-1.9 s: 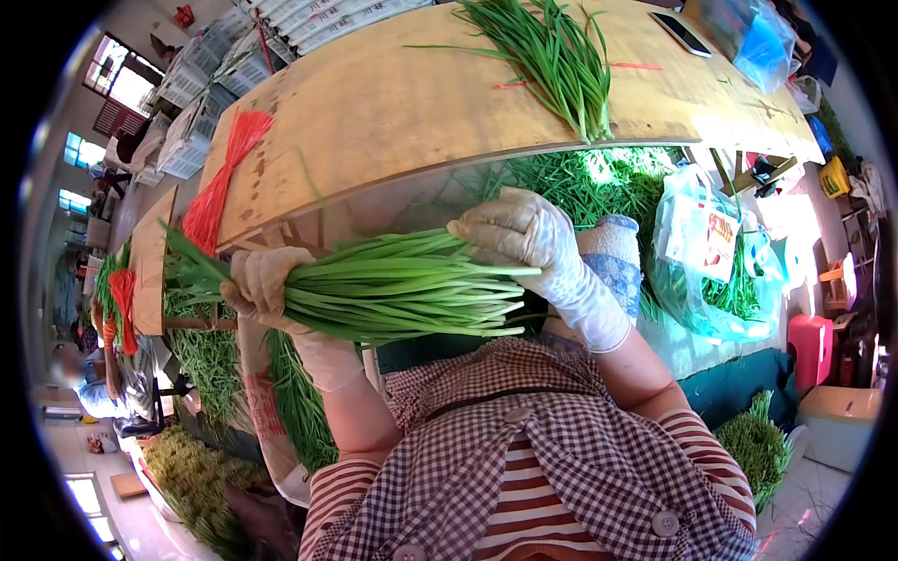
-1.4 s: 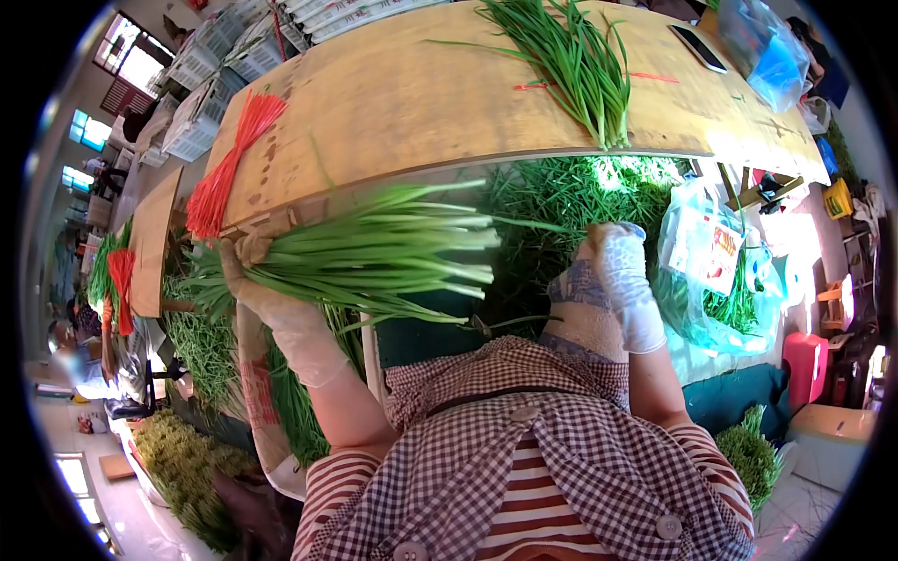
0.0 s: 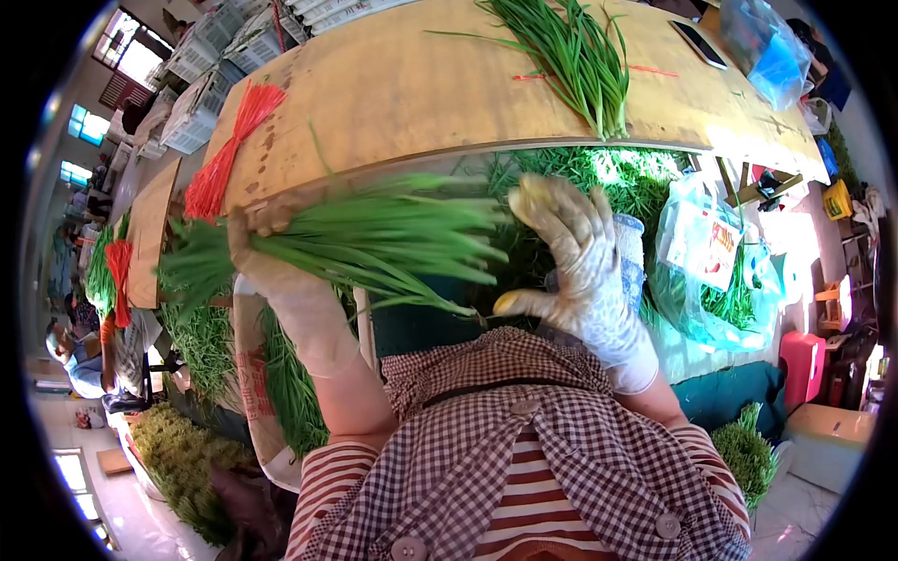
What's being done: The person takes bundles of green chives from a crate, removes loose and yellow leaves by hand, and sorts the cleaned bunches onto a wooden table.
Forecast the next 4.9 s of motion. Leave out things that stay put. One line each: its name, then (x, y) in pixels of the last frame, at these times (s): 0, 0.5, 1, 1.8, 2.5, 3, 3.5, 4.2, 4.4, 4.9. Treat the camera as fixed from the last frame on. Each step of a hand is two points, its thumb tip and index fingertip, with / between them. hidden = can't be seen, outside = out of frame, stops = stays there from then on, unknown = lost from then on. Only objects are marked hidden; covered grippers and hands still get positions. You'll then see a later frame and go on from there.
bunch of green chives: (351, 238) (368, 193) (504, 291) (368, 135) (395, 152) (402, 151) (419, 141) (617, 53) (600, 51) (570, 43)
left hand: (239, 207)/(257, 227) (293, 130)/(303, 140) (239, 210)/(246, 197) (398, 175)/(418, 163) (420, 210)/(435, 198) (430, 197)/(457, 178) (463, 195)/(465, 180) (530, 67)/(479, 37) (390, 105)/(355, 90) (362, 310)/(334, 289)
right hand: (504, 291)/(533, 198) (438, 331)/(415, 290) (591, 296)/(590, 277) (431, 243)/(446, 191) (450, 230)/(461, 211) (457, 230)/(451, 223) (447, 259)/(485, 167) (638, 96)/(637, 86) (632, 97)/(634, 89) (574, 94)/(587, 57)

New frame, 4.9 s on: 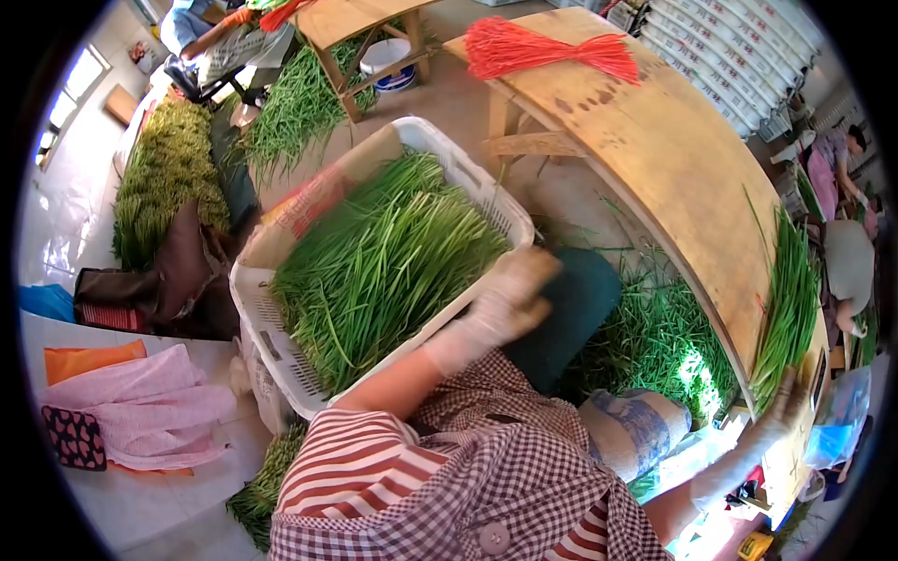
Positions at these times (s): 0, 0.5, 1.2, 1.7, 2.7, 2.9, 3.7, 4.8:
left hand: (538, 301)/(545, 264) (385, 249)/(375, 240) (353, 241)/(348, 235) (378, 211)/(374, 195) (388, 218)/(390, 215) (393, 230)/(396, 227) (417, 239)/(385, 202) (443, 233)/(438, 214)
right hand: (785, 370)/(803, 358) (477, 286)/(487, 257) (413, 236)/(408, 242) (435, 246)/(432, 251) (410, 217)/(418, 222) (404, 220)/(409, 223) (473, 222)/(473, 221) (478, 201)/(475, 210)

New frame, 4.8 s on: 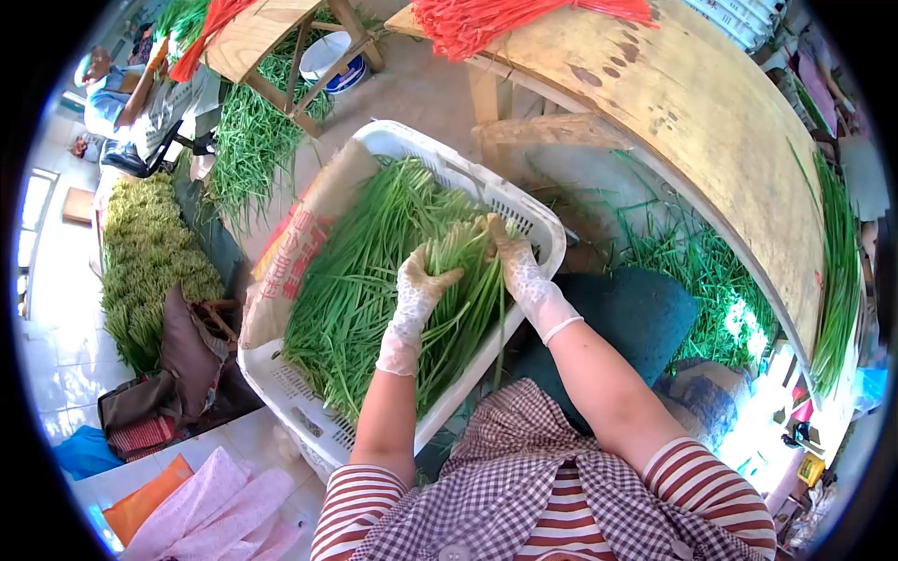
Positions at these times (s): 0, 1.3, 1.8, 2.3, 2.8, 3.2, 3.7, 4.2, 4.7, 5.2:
bunch of green chives: (452, 295) (453, 311) (463, 313) (427, 386) (807, 274) (812, 322) (857, 368) hidden (856, 169) (743, 297)
left hand: (457, 269)/(444, 243) (436, 320)/(440, 313) (470, 337)/(465, 311) (386, 257)/(377, 232) (453, 343)/(450, 317) (614, 403)/(664, 365) unknown
right hand: (490, 218)/(487, 224) (452, 262)/(459, 241) (460, 261)/(464, 249) (464, 342)/(464, 339) unknown

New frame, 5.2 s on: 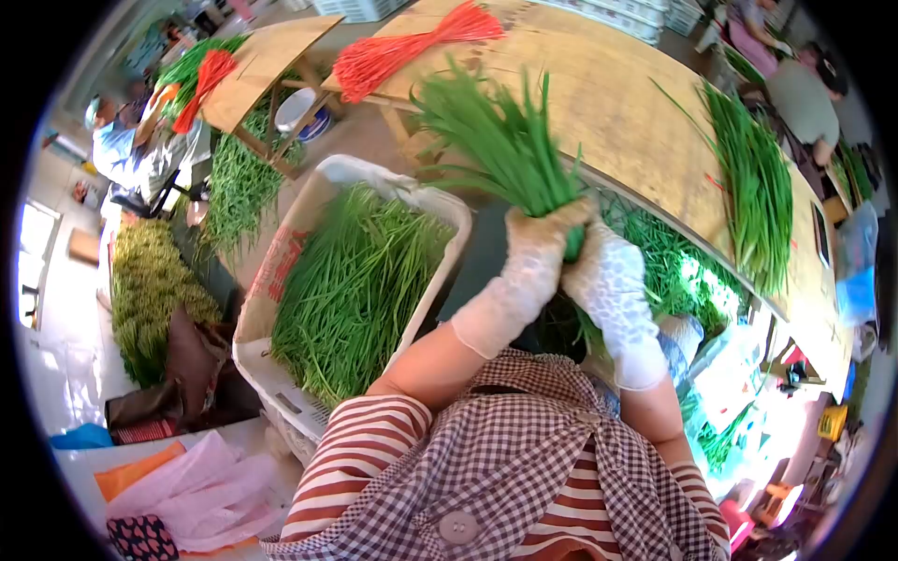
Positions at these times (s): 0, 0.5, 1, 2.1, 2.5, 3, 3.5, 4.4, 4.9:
bunch of green chives: (533, 175) (512, 153) (539, 200) (592, 238) (556, 213) (543, 202) (568, 217) (595, 229) (551, 186)
left hand: (595, 201)/(588, 187) (578, 212)/(577, 172) (440, 120)/(436, 75) (485, 132)/(496, 166) (438, 130)/(453, 160) (425, 138)/(445, 152) (446, 145)/(471, 151) (481, 118)/(496, 140) (405, 98)/(417, 120)
right hand: (569, 254)/(585, 224) (577, 283)/(636, 197) (693, 299)/(719, 256) (676, 282)/(661, 277) (677, 295)/(668, 287) (678, 286)/(682, 266) (628, 288)/(637, 267) (648, 320)/(637, 305) (653, 291)/(642, 275)

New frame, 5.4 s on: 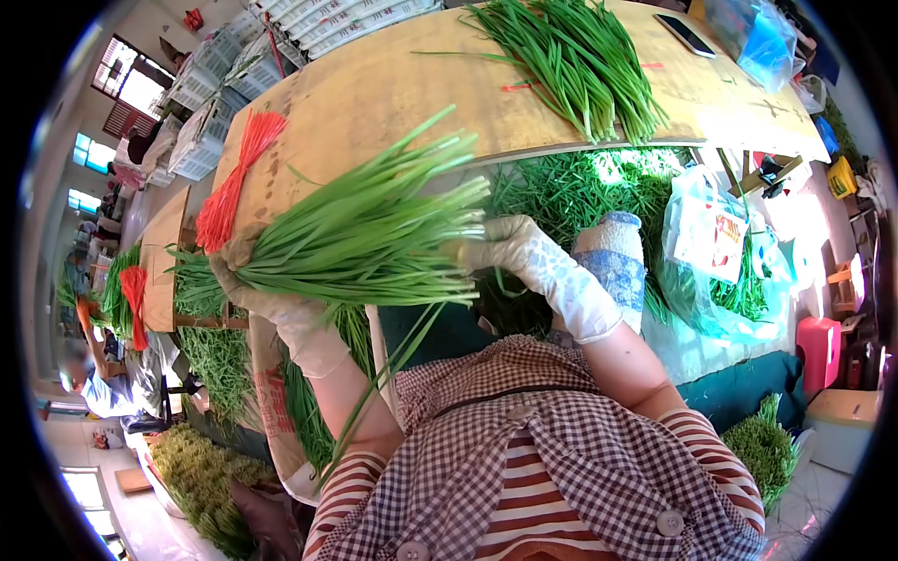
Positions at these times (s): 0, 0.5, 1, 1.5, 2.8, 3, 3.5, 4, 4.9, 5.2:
bunch of green chives: (351, 236) (349, 228) (328, 232) (340, 219) (354, 220) (348, 230) (352, 234) (369, 230) (345, 228) (370, 226)
left hand: (216, 255)/(234, 263) (219, 255)/(235, 257) (204, 262)/(221, 267) (221, 247)/(241, 244) (227, 248)/(243, 255) (224, 254)/(236, 258) (239, 259)/(249, 248) (246, 251)/(258, 254) (226, 251)/(233, 252) (242, 239)/(252, 241)
right hand: (463, 252)/(455, 248) (461, 255)/(452, 252) (534, 242)/(536, 231) (472, 248)/(465, 236) (537, 240)/(517, 229) (520, 228)/(511, 212) (463, 257)/(461, 235) (462, 238)/(457, 224) (528, 234)/(521, 217) (453, 265)/(444, 237)

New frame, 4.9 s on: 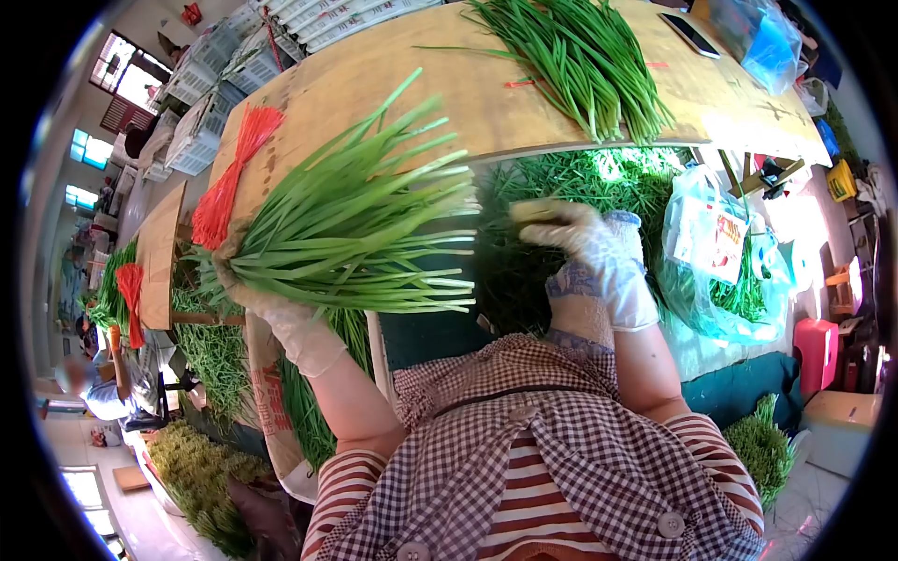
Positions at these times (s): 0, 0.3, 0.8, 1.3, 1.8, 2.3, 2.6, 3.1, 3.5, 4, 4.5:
bunch of green chives: (344, 227) (370, 225) (337, 227) (371, 242) (347, 222) (344, 229) (354, 225) (353, 224) (353, 235) (371, 243) (369, 243)
left hand: (221, 251)/(228, 252) (238, 238)/(248, 241) (216, 257)/(223, 259) (236, 242)/(245, 247) (221, 252)/(229, 249) (213, 268)/(225, 237) (227, 258)/(246, 251) (234, 257)/(246, 245) (226, 257)/(242, 256) (246, 242)/(259, 244) (250, 246)/(265, 239)
right hand: (530, 235)/(524, 216) (454, 266)/(445, 237) (521, 250)/(515, 234) (439, 285)/(438, 279) (461, 279)/(456, 261) (481, 279)/(478, 268) (455, 291)/(457, 281) (441, 296)/(442, 277) (444, 320)/(443, 310) (458, 310)/(455, 309) (482, 232)/(490, 197)

